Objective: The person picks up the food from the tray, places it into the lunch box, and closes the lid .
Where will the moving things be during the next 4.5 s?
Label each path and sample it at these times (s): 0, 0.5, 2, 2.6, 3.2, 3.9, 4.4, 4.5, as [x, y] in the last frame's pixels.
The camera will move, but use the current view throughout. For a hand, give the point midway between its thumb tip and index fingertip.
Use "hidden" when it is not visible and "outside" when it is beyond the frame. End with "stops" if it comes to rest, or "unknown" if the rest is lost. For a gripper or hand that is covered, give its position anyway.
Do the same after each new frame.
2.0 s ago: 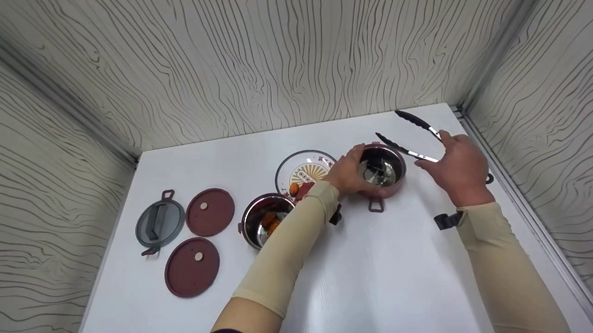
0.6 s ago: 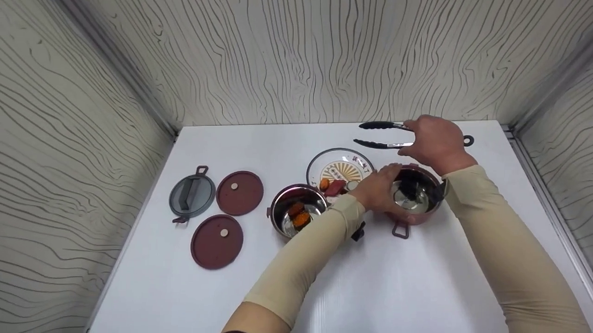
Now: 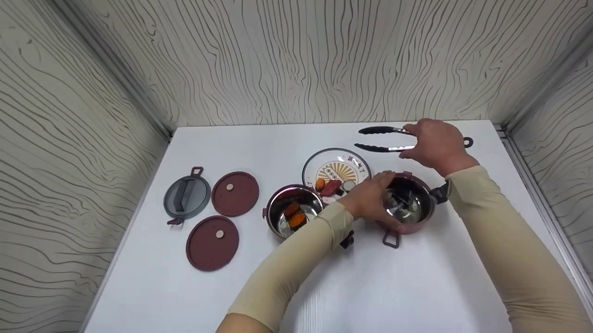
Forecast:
black-tipped metal tongs: [400, 140] [395, 145] [384, 172] [391, 167] [414, 165] [439, 173] [457, 184] [460, 191]
maroon steel lunch box container: [406, 203] [404, 212] [401, 224] stops
round white sushi roll: [348, 186] [348, 186] [347, 184] [350, 175] [368, 167] [390, 171] [406, 180] [409, 187]
left hand: [406, 207] [403, 215] [399, 227] stops
right hand: [410, 150] [404, 155] [394, 180] [401, 175] [424, 174] [451, 186] [470, 197] [474, 202]

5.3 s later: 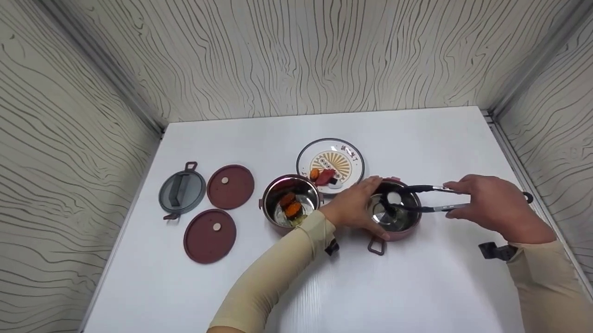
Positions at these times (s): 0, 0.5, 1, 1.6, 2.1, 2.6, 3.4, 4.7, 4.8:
black-tipped metal tongs: [443, 199] [432, 204] [421, 200] [419, 197] [459, 175] [428, 169] [377, 154] [359, 161] [358, 162]
maroon steel lunch box container: [393, 208] [393, 209] [393, 208] [393, 209] [393, 209] [376, 220] [371, 218] stops
round white sushi roll: [394, 198] [384, 207] [376, 205] [352, 216] stops
left hand: [391, 214] [391, 214] [391, 214] [391, 213] [391, 214] [376, 228] [368, 225] stops
right hand: [454, 209] [440, 213] [427, 210] [426, 206] [467, 188] [434, 180] [388, 162] [367, 169] [366, 169]

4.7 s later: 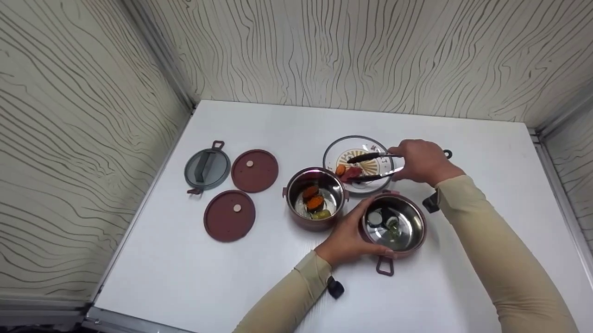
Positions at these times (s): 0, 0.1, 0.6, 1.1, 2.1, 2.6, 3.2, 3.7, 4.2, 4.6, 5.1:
black-tipped metal tongs: [389, 164] [388, 164] [386, 166] [388, 165] [401, 160] [417, 162] [437, 176] [450, 194] [450, 217] [451, 233] [445, 239]
red sushi piece: [352, 173] [352, 173] [352, 173] [353, 172] [361, 163] [373, 163] [386, 172] [392, 189] [395, 212] [396, 232] [392, 236]
right hand: [396, 173] [395, 173] [394, 180] [396, 178] [411, 170] [425, 173] [445, 187] [455, 206] [459, 229] [459, 246] [452, 256]

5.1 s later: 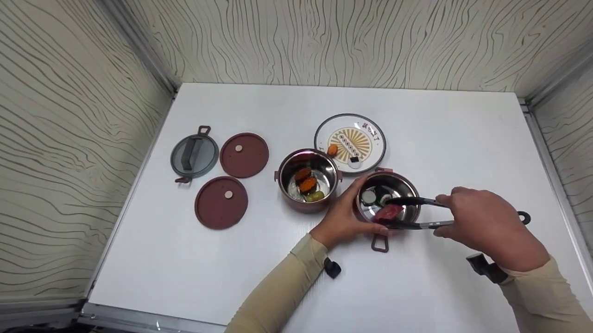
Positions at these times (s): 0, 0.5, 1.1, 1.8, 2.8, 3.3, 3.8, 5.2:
black-tipped metal tongs: [439, 214] [443, 206] [424, 166] [408, 156] [386, 148] [378, 147] [374, 147] [417, 158]
small orange sushi piece: [333, 150] [333, 150] [333, 150] [333, 150] [333, 150] [333, 150] [333, 150] [367, 152]
right hand: [446, 229] [449, 220] [431, 178] [415, 167] [394, 157] [385, 156] [381, 156] [423, 169]

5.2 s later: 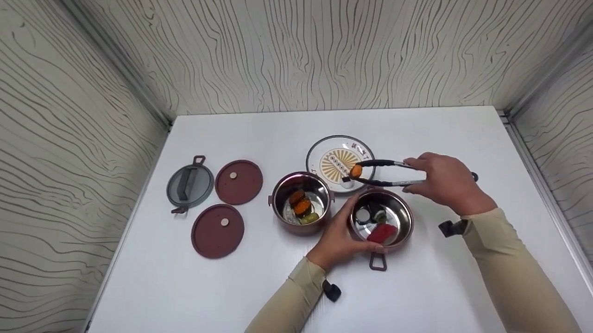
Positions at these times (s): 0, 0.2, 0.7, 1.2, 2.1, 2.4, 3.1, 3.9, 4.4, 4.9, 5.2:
black-tipped metal tongs: [406, 174] [412, 180] [431, 196] [431, 216] [418, 223] [418, 223] [407, 181] [389, 166] [384, 167] stops
small orange sushi piece: [357, 171] [363, 176] [378, 192] [376, 216] [367, 226] stops
right hand: [413, 184] [422, 191] [440, 208] [439, 227] [423, 235] [423, 235] [415, 192] [399, 176] [394, 179] stops

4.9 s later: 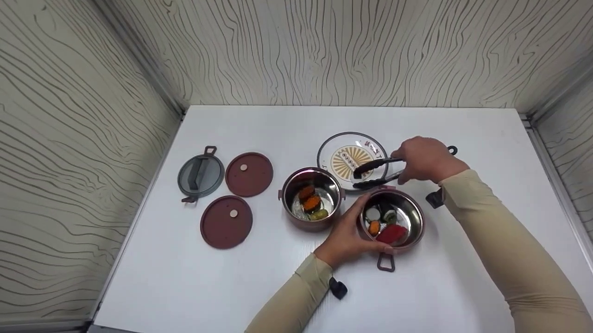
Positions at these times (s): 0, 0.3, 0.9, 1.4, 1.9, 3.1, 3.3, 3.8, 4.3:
black-tipped metal tongs: [394, 168] [394, 167] [412, 168] [431, 181] [450, 200] [454, 216] [455, 216] [458, 182] [431, 165]
white sushi piece with black band: [358, 178] [357, 174] [368, 173] [380, 182] [397, 200] [404, 219] stops
right hand: [403, 182] [404, 177] [420, 179] [439, 190] [458, 210] [464, 229] [462, 228] [466, 195] [438, 177]

